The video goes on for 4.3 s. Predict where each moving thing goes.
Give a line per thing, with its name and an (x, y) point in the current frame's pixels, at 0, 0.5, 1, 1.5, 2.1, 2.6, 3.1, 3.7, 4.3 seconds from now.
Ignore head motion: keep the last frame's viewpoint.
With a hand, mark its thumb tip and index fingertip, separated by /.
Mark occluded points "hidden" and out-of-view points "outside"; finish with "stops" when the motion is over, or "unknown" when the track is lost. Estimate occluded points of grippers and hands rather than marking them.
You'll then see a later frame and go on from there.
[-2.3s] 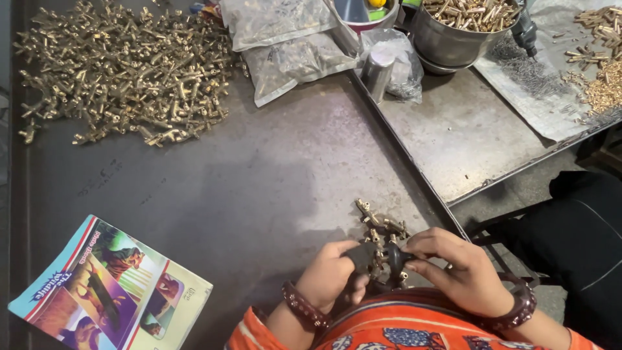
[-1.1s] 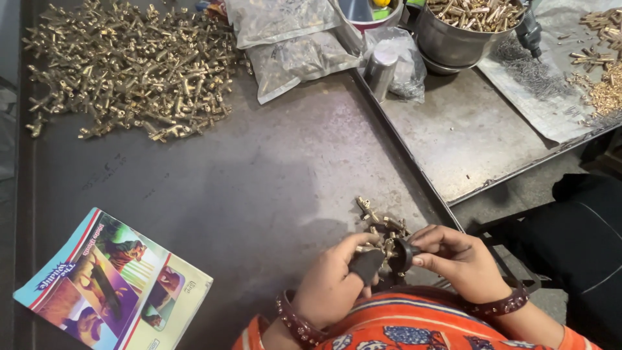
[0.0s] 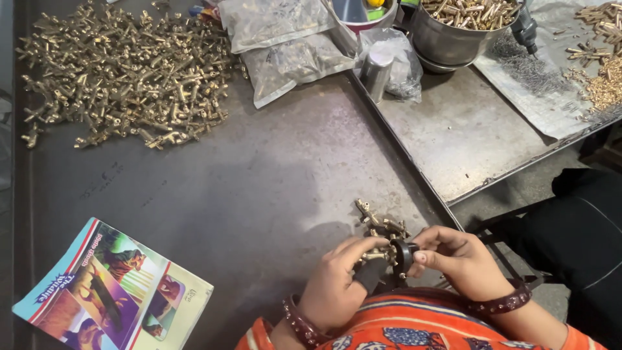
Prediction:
black round knob tool: (402, 257) (415, 239) (403, 246) (406, 236) (404, 241) (400, 245) (404, 239) (400, 244) (423, 232)
dark flat grip pad: (369, 274) (327, 241) (344, 241) (361, 240) (366, 249) (364, 244) (370, 251) (367, 250) (263, 185)
brass valve fitting: (379, 255) (349, 226) hidden hidden hidden hidden hidden hidden hidden
brass valve fitting: (366, 213) (366, 213) (366, 213) (381, 228) (384, 237) (385, 246) (383, 235) (385, 237) (289, 128)
left hand: (366, 269)/(383, 240) (322, 249)/(335, 228) (349, 206)/(358, 185) (365, 238)/(374, 222) (367, 248)/(375, 230) (362, 252)/(380, 239) (373, 247)/(382, 220) (372, 247)/(385, 236) (257, 176)/(261, 162)
right hand: (421, 256)/(414, 249) (433, 243)/(429, 238) (418, 252)/(414, 244) (422, 244)/(420, 230) (419, 251)/(418, 240) (415, 258)/(414, 242) (421, 244)/(416, 235) (415, 257)/(414, 242) (440, 236)/(435, 227)

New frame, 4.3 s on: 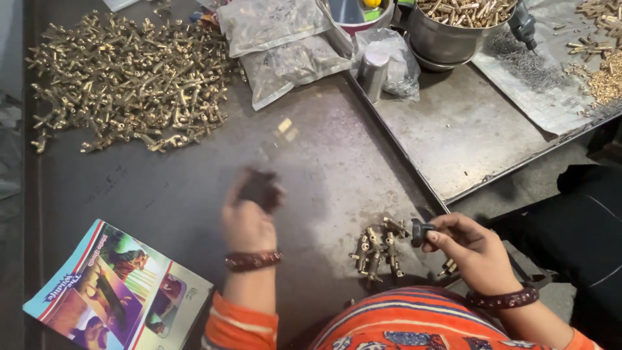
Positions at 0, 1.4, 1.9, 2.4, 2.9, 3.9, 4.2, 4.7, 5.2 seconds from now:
black round knob tool: (420, 232) (405, 236) (402, 251) (402, 245) (394, 249) (416, 236) (435, 224) (419, 236) (413, 245)
dark flat grip pad: (259, 190) (362, 246) (367, 257) (371, 261) (365, 250) (331, 224) (346, 203) (377, 246) (376, 260)
brass valve fitting: (372, 240) (383, 233) (385, 251) (380, 244) (382, 254) (359, 224) hidden hidden hidden
brass valve fitting: (395, 227) (395, 227) (395, 227) (395, 227) (395, 227) (395, 227) (395, 227) (394, 234) (392, 244)
left hand: (253, 180)/(256, 167) (356, 250)/(369, 233) (370, 254)/(376, 250) (377, 255)/(383, 238) (371, 247)/(380, 254) (328, 228)/(343, 215) (350, 203)/(353, 184) (374, 242)/(386, 223) (367, 261)/(384, 235)
right hand: (436, 236)/(432, 228) (421, 245)/(418, 231) (418, 255)/(414, 244) (416, 250)/(409, 241) (413, 258)/(408, 248) (433, 240)/(428, 237) (448, 229)/(443, 225) (438, 238)/(431, 231) (432, 243)/(423, 237)

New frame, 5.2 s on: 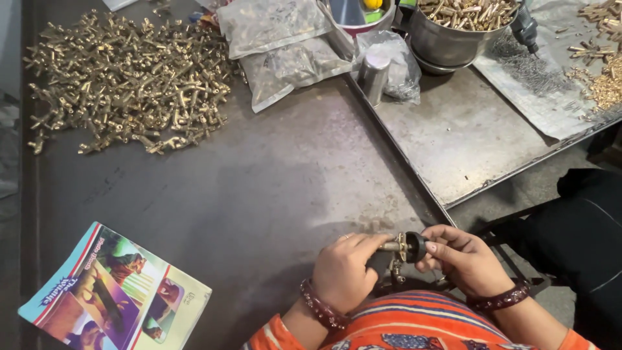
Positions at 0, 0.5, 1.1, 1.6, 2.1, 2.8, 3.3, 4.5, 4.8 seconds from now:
black round knob tool: (415, 247) (414, 252) (404, 251) (409, 258) (418, 243) (403, 248) (394, 270) (396, 262) (392, 256)
dark flat grip pad: (379, 262) (386, 268) (370, 250) (375, 266) (332, 239) (352, 260) (364, 265) (371, 269) (365, 257)
brass valve fitting: (358, 265) (358, 265) (358, 265) (358, 265) (358, 265) (370, 255) (379, 272) (385, 268) (379, 264)
left hand: (369, 263)/(387, 237) (373, 269)/(391, 244) (376, 245)/(386, 255) (374, 266)/(387, 247) (340, 242)/(342, 219) (348, 265)/(355, 251) (368, 265)/(375, 254) (374, 268)/(376, 254) (368, 256)/(376, 256)
right hand: (434, 245)/(425, 239) (431, 251)/(421, 246) (423, 262)/(418, 252) (424, 257)/(416, 253) (434, 245)/(429, 237) (420, 252)/(414, 243) (408, 276)/(402, 265) (412, 267)/(406, 254) (408, 266)/(409, 250)

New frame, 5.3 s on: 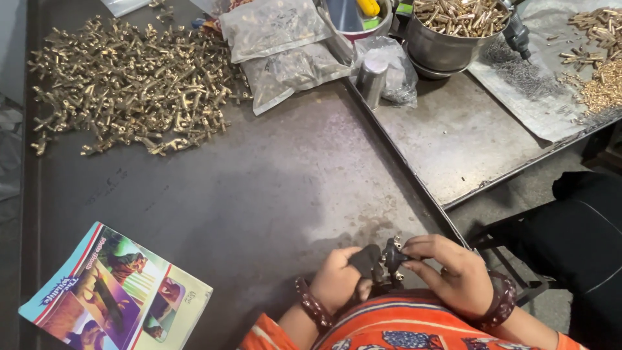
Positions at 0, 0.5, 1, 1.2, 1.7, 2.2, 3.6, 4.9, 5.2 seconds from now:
black round knob tool: (394, 257) (391, 256) (397, 253) (416, 241) (425, 231) (421, 238) (411, 246) (420, 237) (419, 242)
dark flat grip pad: (364, 260) (355, 258) (353, 253) (340, 226) hidden hidden (384, 256) hidden hidden
brass valve fitting: (381, 261) (378, 255) (378, 252) (369, 222) hidden hidden hidden hidden hidden
left hand: (371, 260)/(376, 271) (363, 252)/(374, 262) (352, 255)/(367, 246) (341, 224)/(352, 220) (383, 247)/(379, 234) (389, 256)/(383, 235) (387, 251)/(386, 241) (353, 262)/(363, 234) (360, 282)/(381, 269)
right hand: (410, 266)/(410, 251) (410, 270)/(407, 260) (416, 259)/(412, 247) (432, 249)/(429, 237) (442, 238)/(439, 227) (436, 244)/(432, 234) (429, 251)/(421, 240) (436, 243)/(431, 233) (434, 244)/(430, 236)

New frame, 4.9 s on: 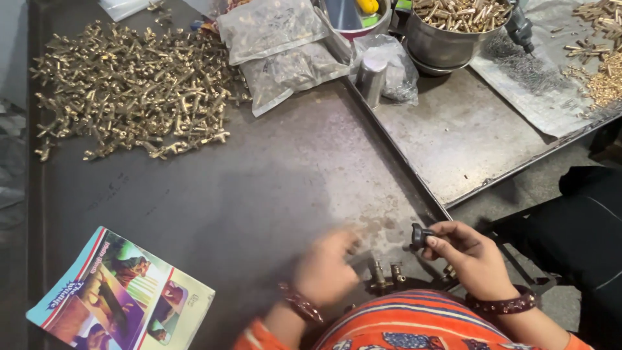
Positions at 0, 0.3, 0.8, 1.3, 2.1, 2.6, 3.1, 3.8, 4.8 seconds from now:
black round knob tool: (419, 237) (418, 241) (409, 246) (404, 248) (397, 252) (400, 256) (417, 245) (416, 240) (410, 252)
dark flat grip pad: hidden hidden (364, 256) (368, 257) (360, 250) (364, 263) (253, 182) hidden (375, 262)
brass valve fitting: (378, 276) (382, 272) (384, 243) (382, 245) (381, 252) (386, 256) (268, 124) hidden hidden
brass valve fitting: (398, 274) (398, 274) (398, 274) (398, 274) (398, 274) (398, 274) (398, 274) hidden (393, 254)
left hand: (351, 263)/(361, 235) (359, 283)/(379, 269) (365, 253)/(373, 236) (375, 253)/(377, 245) (365, 242)/(374, 250) (369, 261)/(377, 246) (268, 194)/(264, 162) (393, 287)/(413, 286) (381, 258)/(387, 255)
right hand: (434, 243)/(430, 233) (433, 244)/(429, 236) (428, 246)/(420, 240) (423, 252)/(417, 241) (414, 261)/(414, 247) (417, 253)/(411, 249) (434, 245)/(430, 239) (431, 240)/(428, 234) (425, 251)/(420, 243)

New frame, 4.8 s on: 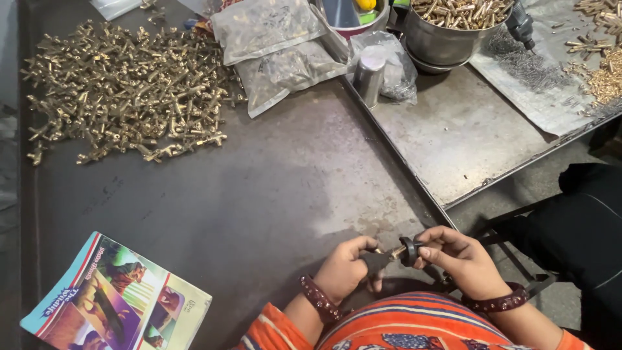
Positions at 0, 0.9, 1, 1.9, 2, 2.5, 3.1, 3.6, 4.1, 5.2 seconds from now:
black round knob tool: (410, 252) (408, 255) (408, 256) (413, 257) (414, 260) (410, 260) (398, 257) (406, 260) (399, 254) (407, 258)
dark flat grip pad: (374, 262) (365, 255) (365, 255) (381, 273) (382, 276) (376, 267) (369, 257) (370, 272) (365, 254) (320, 244)
brass valve fitting: (392, 255) (388, 255) (388, 256) (392, 257) (394, 259) (396, 259) (385, 261) (384, 257) (383, 253) (339, 248)
left hand: (380, 258)/(387, 255) (375, 248)/(387, 249) (374, 248)/(387, 248) (374, 272)/(390, 246) (369, 278)/(392, 249) (379, 268)/(390, 261) (377, 250)/(389, 252) (379, 267)/(384, 243) (371, 246)/(377, 268) (313, 250)/(328, 236)
right hand: (425, 250)/(419, 243) (425, 255)/(419, 245) (424, 257)/(418, 247) (428, 254)/(419, 248) (427, 254)/(418, 250) (426, 259)/(416, 250) (414, 267)/(412, 252) (421, 260)/(414, 253) (412, 264)/(415, 251) (420, 255)/(418, 254)

